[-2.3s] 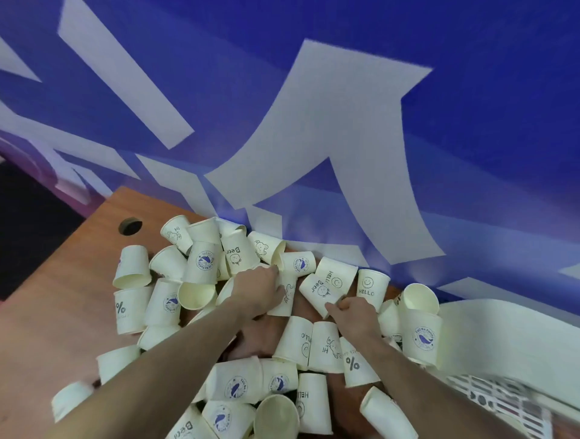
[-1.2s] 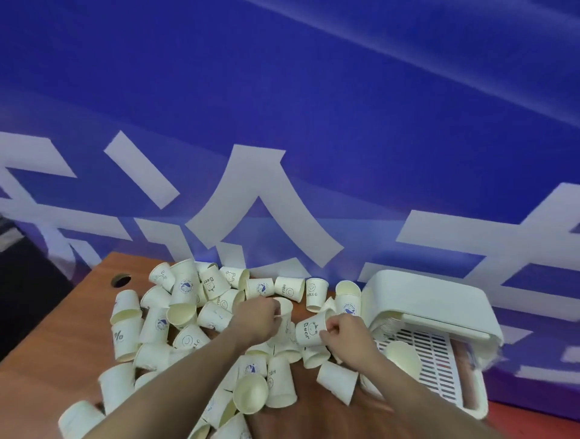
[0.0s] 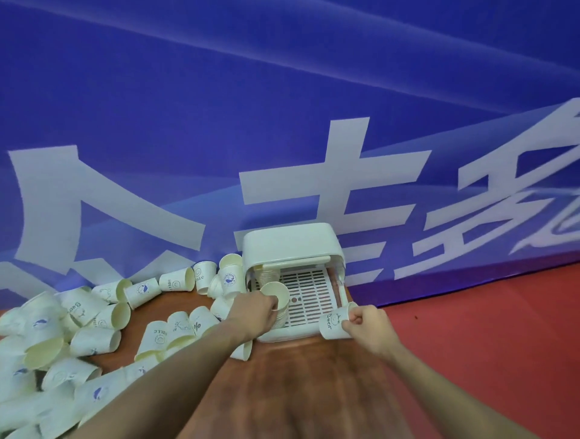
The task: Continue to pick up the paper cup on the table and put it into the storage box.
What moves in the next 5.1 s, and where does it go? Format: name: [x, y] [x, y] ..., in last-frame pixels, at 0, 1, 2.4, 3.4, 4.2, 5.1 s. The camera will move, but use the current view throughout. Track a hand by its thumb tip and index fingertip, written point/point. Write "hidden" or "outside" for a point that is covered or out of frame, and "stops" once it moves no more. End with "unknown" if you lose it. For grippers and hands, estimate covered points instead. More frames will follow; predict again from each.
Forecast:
white paper cup with bear print: [335, 323] [267, 296] [270, 302] [270, 289] stops
stack of white paper cups: [277, 320] [277, 320] [277, 320] [272, 303] stops
left hand: [276, 307]/[271, 305] [216, 303]/[212, 297] [243, 282]/[253, 295] [262, 291]/[270, 286] [230, 301]/[242, 310] [73, 339]/[44, 322]
right hand: [348, 325]/[362, 331] [274, 293]/[278, 292] [289, 281]/[297, 291] [273, 283]/[267, 283] [265, 306]/[263, 322] [133, 307]/[142, 275]

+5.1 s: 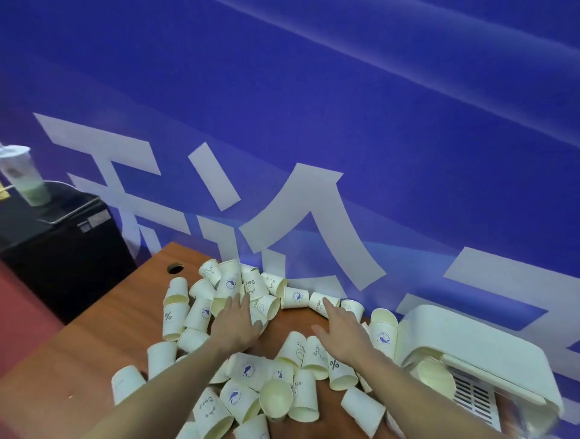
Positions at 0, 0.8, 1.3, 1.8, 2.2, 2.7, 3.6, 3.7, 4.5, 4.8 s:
white paper cup with blue whale logo: [228, 285] [229, 285] [227, 280] [245, 281] [327, 333] [435, 401] [465, 421] [465, 422] stops
white paper cup with blue whale logo: [295, 298] [286, 294] [292, 298] [310, 316] [374, 353] [491, 423] outside outside [483, 417] [468, 415]
left hand: [259, 318]/[245, 290] [230, 296]/[216, 298] [218, 291]/[210, 292] [233, 274]/[222, 284] [319, 323]/[306, 330] [416, 390]/[408, 401] [449, 426]/[451, 438] [450, 427]/outside [434, 423]/[429, 436] [407, 413]/[399, 423]
right hand: [315, 322]/[326, 296] [282, 287]/[291, 292] [296, 290]/[300, 293] [319, 318]/[326, 328] [386, 361]/[405, 376] [513, 436]/outside outside outside [499, 426]/outside [484, 427]/outside

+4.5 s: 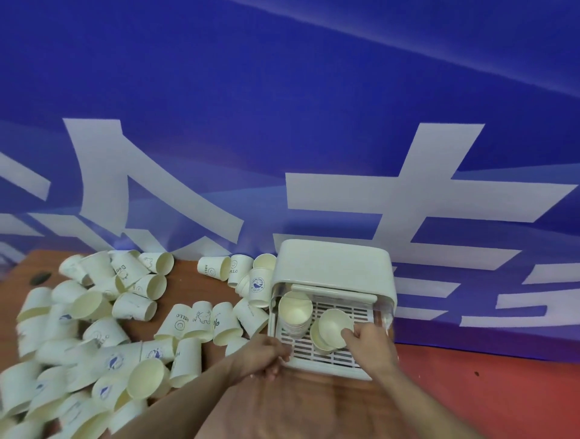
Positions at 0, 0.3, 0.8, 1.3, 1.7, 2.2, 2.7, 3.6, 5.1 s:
white paper cup with blue whale logo: [334, 328] [326, 330] [319, 330] hidden hidden hidden hidden hidden hidden
white paper cup with HELLO smiley: [214, 267] [214, 267] [214, 267] [214, 267] [214, 267] [216, 262] [215, 263] [197, 276] [327, 321]
white paper cup with blue whale logo: [260, 286] [260, 286] [260, 286] [260, 286] [260, 286] [257, 286] [264, 291] [232, 311] [378, 363]
left hand: [291, 349]/[286, 362] [269, 348]/[260, 361] [242, 342]/[240, 343] [189, 305]/[188, 283] [184, 284]/[189, 271] [200, 278]/[210, 266] [207, 268]/[215, 268] [184, 281]/[183, 281] [326, 355]/[316, 354]
right hand: [347, 331]/[359, 351] [341, 335]/[349, 351] [301, 354]/[312, 368] [220, 319]/[226, 298] [231, 290]/[236, 274] [254, 270]/[254, 261] [257, 275]/[258, 266] [226, 300]/[238, 302] [391, 364]/[411, 374]

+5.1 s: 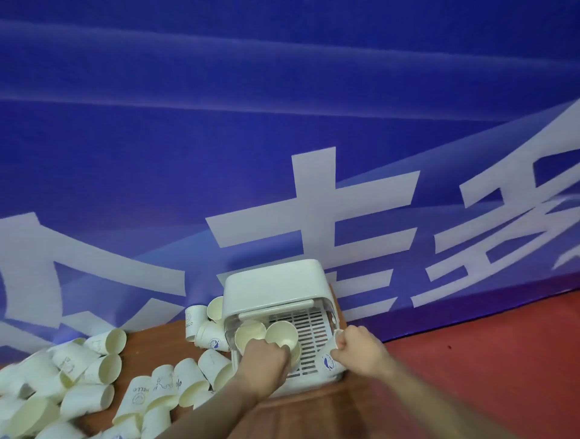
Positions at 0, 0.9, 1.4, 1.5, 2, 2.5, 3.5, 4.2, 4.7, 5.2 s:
white paper cup with HELLO smiley: [282, 339] [282, 353] [282, 353] [282, 353] hidden hidden hidden hidden hidden hidden
white paper cup with blue whale logo: [331, 358] [315, 352] [291, 337] [288, 338] [282, 350] hidden hidden hidden hidden hidden
white paper cup with HELLO smiley: [196, 322] [196, 322] [196, 322] [196, 322] [196, 322] [196, 322] [196, 322] [198, 319] [207, 323] [198, 336]
left hand: [282, 367]/[274, 371] [279, 361]/[268, 359] [244, 372]/[233, 378] [235, 391]/[221, 392] [223, 374]/[212, 373] [191, 389]/[179, 390] [147, 360]/[146, 360] [176, 315]/[174, 311] [192, 316]/[184, 305] [181, 328]/[178, 328]
right hand: [336, 353]/[352, 355] [319, 351]/[337, 358] [297, 351]/[300, 353] [305, 353]/[299, 353] [291, 352]/[293, 350] [239, 368]/[251, 367] [173, 349]/[181, 341] [206, 312]/[212, 308] [217, 315]/[219, 315] [198, 320]/[202, 320]

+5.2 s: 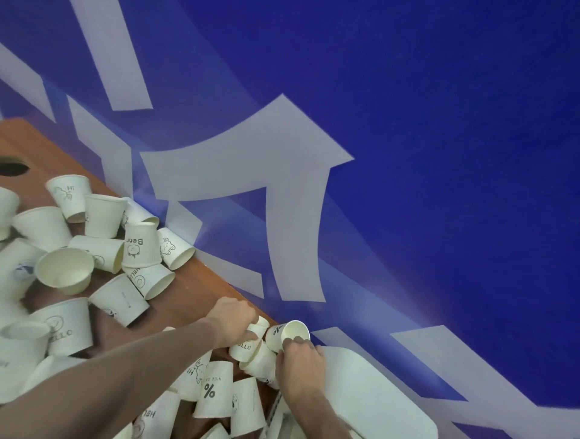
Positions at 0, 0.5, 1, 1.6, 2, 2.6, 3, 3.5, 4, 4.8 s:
white paper cup with HELLO smiley: [249, 339] [243, 339] [263, 421] outside outside outside outside outside outside hidden
white paper cup with black print: [287, 336] [288, 366] outside outside outside outside outside outside outside outside
left hand: [257, 332]/[248, 320] [244, 350]/[230, 344] outside/[238, 432] outside outside outside outside outside outside outside
right hand: [284, 353]/[283, 353] [288, 390]/[288, 386] outside outside outside outside outside outside outside outside

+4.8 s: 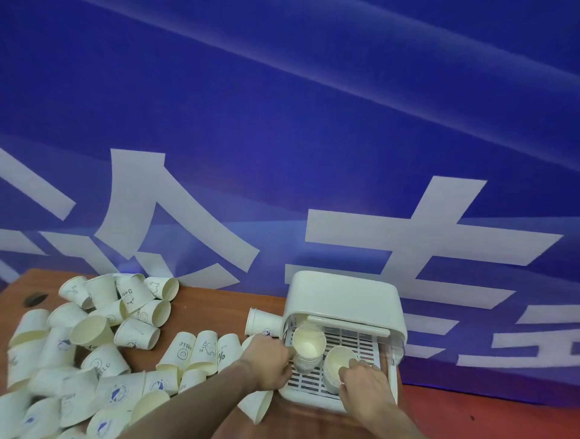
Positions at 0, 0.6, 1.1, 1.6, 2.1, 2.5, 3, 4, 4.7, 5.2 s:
white paper cup with percent sign: [229, 352] [229, 352] [229, 352] [229, 352] [229, 352] [229, 352] [233, 355] [225, 345] [222, 343] [218, 342]
left hand: [289, 363]/[284, 356] [273, 364]/[269, 355] [220, 369]/[216, 359] [182, 355]/[179, 349] [200, 346]/[200, 343] [214, 349]/[209, 337] [229, 365]/[218, 348] [210, 330]/[205, 335] [206, 327]/[197, 335] [199, 328]/[192, 334]
right hand: [346, 381]/[345, 373] [328, 375]/[329, 366] [284, 406]/[290, 399] [233, 349]/[240, 346] [232, 326]/[234, 322] [242, 313]/[236, 301] [251, 318]/[245, 303] [249, 315]/[245, 312] [251, 317]/[249, 307] [241, 319]/[248, 313]

